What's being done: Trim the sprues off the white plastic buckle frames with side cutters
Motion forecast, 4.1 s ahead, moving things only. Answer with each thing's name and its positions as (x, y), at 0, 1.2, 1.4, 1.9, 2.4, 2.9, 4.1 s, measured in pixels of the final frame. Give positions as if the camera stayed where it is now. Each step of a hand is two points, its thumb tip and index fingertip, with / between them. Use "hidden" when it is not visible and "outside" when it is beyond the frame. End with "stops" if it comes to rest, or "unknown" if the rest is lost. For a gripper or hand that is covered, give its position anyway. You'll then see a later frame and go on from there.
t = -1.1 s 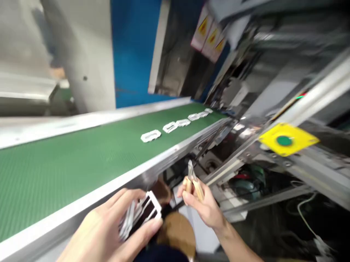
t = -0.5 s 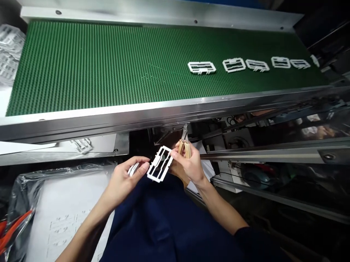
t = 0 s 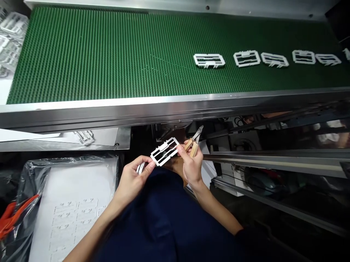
side cutters with tan handles: (194, 141) (159, 169) (163, 175) (166, 178) (166, 176) (167, 166) (168, 158)
white plastic buckle frame: (165, 151) (147, 179) (144, 190) (148, 189) (151, 188) (151, 182) (140, 170)
bunch of white plastic buckle frames: (141, 168) (120, 180) (125, 187) (134, 179) (139, 175) (139, 166) (132, 177)
left hand: (156, 163)/(153, 167) (136, 177)/(140, 179) (140, 185)/(144, 188) (143, 181)/(143, 187) (147, 178)/(145, 184) (154, 168)/(151, 174) (140, 150)/(153, 160)
right hand: (180, 146)/(185, 143) (153, 179)/(156, 175) (161, 182)/(160, 174) (181, 178)/(174, 172) (182, 169)/(174, 169) (157, 186)/(160, 168) (171, 162)/(169, 153)

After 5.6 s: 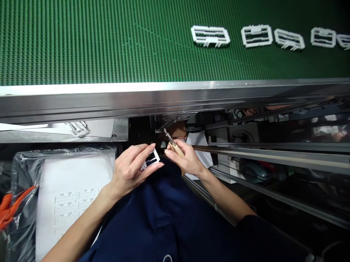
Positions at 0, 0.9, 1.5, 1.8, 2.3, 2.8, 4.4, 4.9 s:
side cutters with tan handles: (173, 143) (137, 147) (127, 150) (128, 143) (113, 136) (107, 136) stops
white plastic buckle frame: (151, 158) (130, 168) (121, 173) (114, 172) (96, 179) (79, 194) (97, 200) (113, 194)
bunch of white plastic buckle frames: (144, 165) (123, 177) (115, 185) (110, 183) (93, 190) (81, 203) (90, 207) (104, 197)
left hand: (159, 163)/(156, 146) (142, 168)/(130, 154) (134, 171)/(115, 162) (125, 169)/(110, 162) (105, 174)/(92, 169) (86, 186)/(68, 187) (95, 195)/(92, 187) (112, 187)/(112, 176)
right hand: (165, 153)/(168, 150) (134, 164)/(137, 160) (129, 169)/(127, 164) (125, 147)/(128, 150) (113, 142)/(108, 131) (113, 141)/(103, 128) unknown

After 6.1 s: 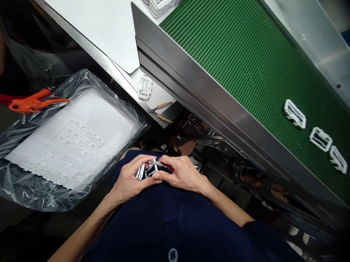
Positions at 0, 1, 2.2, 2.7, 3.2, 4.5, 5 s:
slim metal utility knife: (167, 167) (169, 167) (175, 145) hidden hidden hidden hidden
white plastic buckle frame: (151, 168) (156, 167) (150, 156) (150, 152) (143, 143) hidden hidden
bunch of white plastic buckle frames: (141, 172) (144, 171) (142, 160) (142, 157) (134, 156) (151, 152) (155, 152)
left hand: (159, 177)/(156, 160) (162, 175)/(160, 158) (159, 158)/(152, 146) (158, 154)/(151, 143) (135, 130)/(140, 128) (162, 139)/(161, 135) (165, 138)/(165, 138)
right hand: (153, 176)/(159, 169) (158, 174)/(167, 168) (159, 141)/(163, 148) unknown

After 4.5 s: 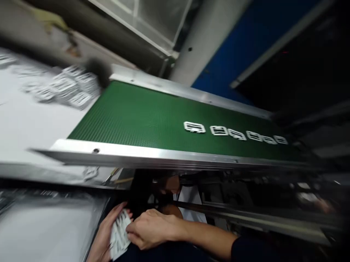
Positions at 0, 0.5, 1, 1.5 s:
bunch of white plastic buckle frames: (120, 234) (123, 231) outside outside
left hand: (129, 207)/(127, 202) (128, 206)/(129, 205) outside outside
right hand: (133, 237)/(140, 234) (120, 250)/(130, 232) (91, 248)/(98, 245) outside

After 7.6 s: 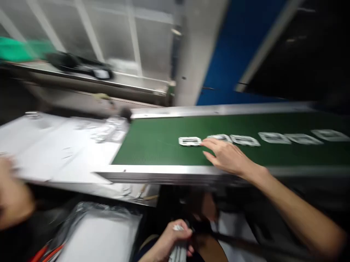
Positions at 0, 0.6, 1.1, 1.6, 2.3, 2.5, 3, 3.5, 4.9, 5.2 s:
side cutters with tan handles: (144, 195) (144, 195) (144, 196) (143, 196) (157, 212) (159, 210) (160, 211) (160, 212) (175, 237) (176, 244)
bunch of white plastic buckle frames: (178, 247) outside outside outside outside outside outside outside (136, 245) (142, 243)
white plastic buckle frame: (190, 141) (164, 188) (124, 261) (121, 258) (130, 248) (139, 241) (147, 239) (148, 240) (143, 253) (148, 254)

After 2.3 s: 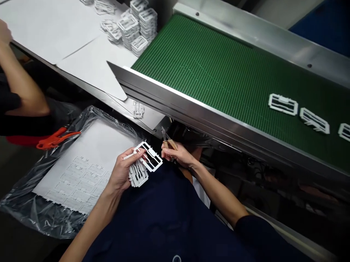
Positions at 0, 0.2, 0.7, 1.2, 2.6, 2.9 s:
side cutters with tan handles: (168, 142) (173, 141) (175, 143) (174, 143) (180, 165) (181, 169)
bunch of white plastic buckle frames: (137, 172) (145, 170) (150, 171) (150, 172) (152, 156) (157, 157)
white plastic buckle frame: (149, 156) (160, 156) (169, 158) (170, 159) (175, 169) (178, 172)
left hand: (145, 152)/(145, 151) (154, 151)/(152, 151) (162, 152)/(160, 153) (161, 153)/(159, 155) (165, 165)/(163, 168) (170, 164)/(164, 168)
right hand: (163, 149)/(163, 149) (169, 151)/(167, 148) (172, 152)/(170, 150) (170, 156)/(169, 150) (180, 173)/(174, 161) (192, 175)/(184, 163)

